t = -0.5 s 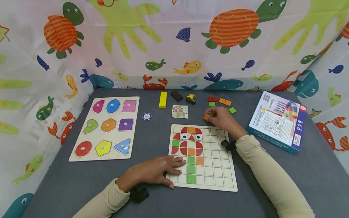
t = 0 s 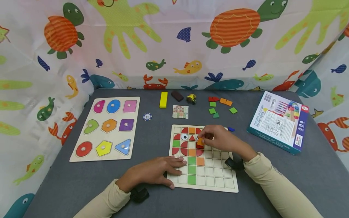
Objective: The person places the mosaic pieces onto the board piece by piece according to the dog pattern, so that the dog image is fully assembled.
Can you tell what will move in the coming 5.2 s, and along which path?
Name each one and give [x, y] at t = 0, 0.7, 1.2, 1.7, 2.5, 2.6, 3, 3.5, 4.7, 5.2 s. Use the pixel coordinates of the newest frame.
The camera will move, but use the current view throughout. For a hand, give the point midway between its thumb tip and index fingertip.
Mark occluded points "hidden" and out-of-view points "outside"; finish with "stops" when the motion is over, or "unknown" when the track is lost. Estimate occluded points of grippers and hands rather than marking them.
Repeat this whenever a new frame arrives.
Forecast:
orange square tile: [201, 142] [201, 171] stops
red quarter-circle tile: [216, 99] [216, 99] [216, 99] [216, 99] [215, 99] [214, 100] [214, 101] [209, 120] [207, 139] [207, 139]
right hand: [201, 140] [199, 169] [203, 147] [215, 111] [216, 100] [216, 100] [216, 102] [210, 119] [209, 119] [212, 111]

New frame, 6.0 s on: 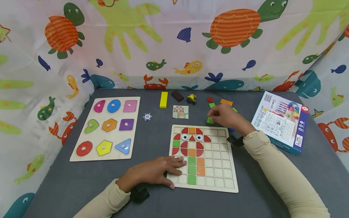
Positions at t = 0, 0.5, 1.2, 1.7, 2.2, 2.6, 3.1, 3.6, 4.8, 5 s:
green square tile: [210, 120] [207, 142] [208, 146] stops
red quarter-circle tile: [210, 99] [210, 99] [210, 99] [210, 99] [210, 100] [207, 101] [208, 101] [210, 109] [209, 153] [209, 153]
right hand: [211, 118] [206, 138] [206, 136] [210, 111] [211, 99] [208, 102] [210, 97] [212, 109] [207, 150] [207, 150]

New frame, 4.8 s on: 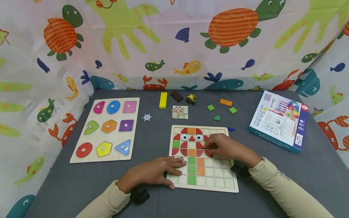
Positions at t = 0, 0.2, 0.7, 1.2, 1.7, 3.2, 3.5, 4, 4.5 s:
orange square tile: [229, 104] [229, 104] [229, 104] [228, 103] [227, 105] [209, 162] stops
right hand: [207, 150] [207, 150] [216, 123] [227, 101] [228, 104] [208, 159] [207, 158] [212, 121] [221, 97]

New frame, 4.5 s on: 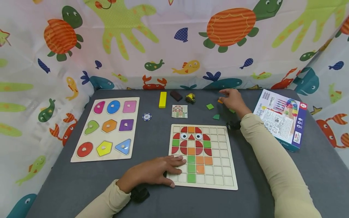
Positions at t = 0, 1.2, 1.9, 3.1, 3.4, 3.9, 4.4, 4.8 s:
orange square tile: [220, 101] [220, 103] [212, 143] [209, 169] stops
dark green quarter-circle tile: [216, 117] [216, 117] [216, 117] [216, 117] [216, 117] [219, 118] [223, 127] [221, 153]
right hand: [220, 96] [221, 102] [212, 139] [216, 126] [217, 117] [219, 118] [223, 126] [219, 150]

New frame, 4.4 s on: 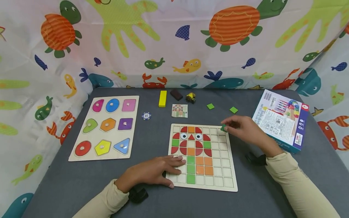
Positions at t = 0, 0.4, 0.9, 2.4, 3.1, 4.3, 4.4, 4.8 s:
dark green quarter-circle tile: [224, 128] [221, 154] [216, 162] stops
green square tile: [234, 110] [234, 110] [234, 110] hidden [220, 129] [218, 171] stops
right hand: [224, 127] [220, 151] [214, 158] unknown

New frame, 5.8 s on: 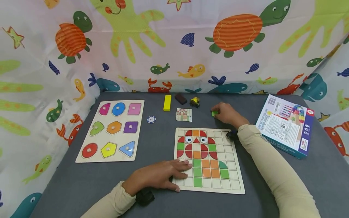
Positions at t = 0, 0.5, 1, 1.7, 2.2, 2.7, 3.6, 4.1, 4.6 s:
green square tile: [215, 113] [220, 120] [223, 139] [225, 170] [225, 184] stops
small blue mosaic piece: [235, 132] [235, 132] [235, 132] [235, 132] [235, 132] [235, 132] [235, 131] [236, 144] [232, 161]
right hand: [214, 113] [219, 120] [223, 138] [224, 168] [222, 180] [226, 150] [235, 131] [236, 142] [231, 158]

